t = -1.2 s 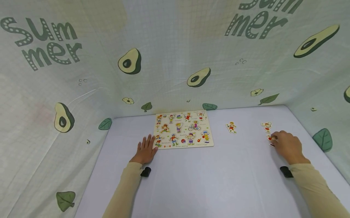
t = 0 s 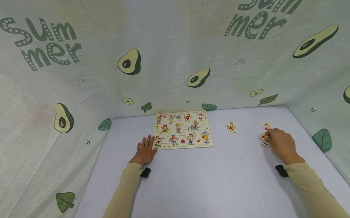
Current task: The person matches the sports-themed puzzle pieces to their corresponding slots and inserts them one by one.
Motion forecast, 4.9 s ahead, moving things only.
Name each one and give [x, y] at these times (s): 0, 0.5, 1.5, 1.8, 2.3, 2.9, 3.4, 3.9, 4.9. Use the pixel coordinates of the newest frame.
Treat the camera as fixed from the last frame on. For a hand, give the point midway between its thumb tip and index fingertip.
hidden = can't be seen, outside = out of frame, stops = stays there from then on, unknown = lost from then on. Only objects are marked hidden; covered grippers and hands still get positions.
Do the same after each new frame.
basketball player puzzle piece: [265, 139] [249, 138] [220, 137] [214, 138] [207, 137] stops
right hand: [271, 139] [254, 137] [223, 136] [216, 136] [209, 137] [207, 137] [210, 136] [234, 128] [235, 127]

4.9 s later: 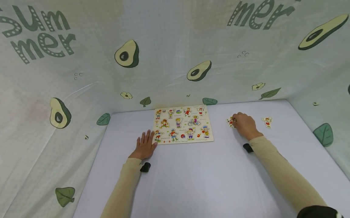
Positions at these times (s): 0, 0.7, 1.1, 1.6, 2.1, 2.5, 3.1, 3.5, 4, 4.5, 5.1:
red-shirted athlete puzzle piece: [231, 122] [231, 122] [228, 123] [223, 123] [215, 121] [207, 120] [200, 118] [194, 115] [189, 113] stops
right hand: [236, 122] [235, 121] [232, 121] [226, 121] [217, 120] [210, 118] [201, 117] [195, 114] [192, 112] [189, 111] [189, 110]

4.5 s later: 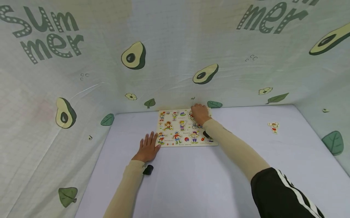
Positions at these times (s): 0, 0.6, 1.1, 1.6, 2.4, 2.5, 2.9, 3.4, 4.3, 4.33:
raised-arms athlete puzzle piece: [274, 127] [274, 127] [274, 127] [274, 127] [274, 127] [274, 127] [274, 127] [276, 127] [249, 121] [246, 121]
right hand: [194, 113] [194, 112] [204, 114] [231, 121] [270, 126] [274, 126] [280, 128] [282, 127] [253, 121] [252, 120]

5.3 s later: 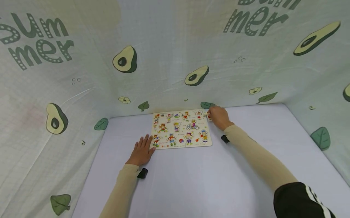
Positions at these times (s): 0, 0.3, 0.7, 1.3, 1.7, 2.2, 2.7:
raised-arms athlete puzzle piece: [209, 115] [204, 115] [199, 115] stops
right hand: [211, 115] [206, 115] [202, 115] [201, 114] [201, 115] [204, 117] [221, 122]

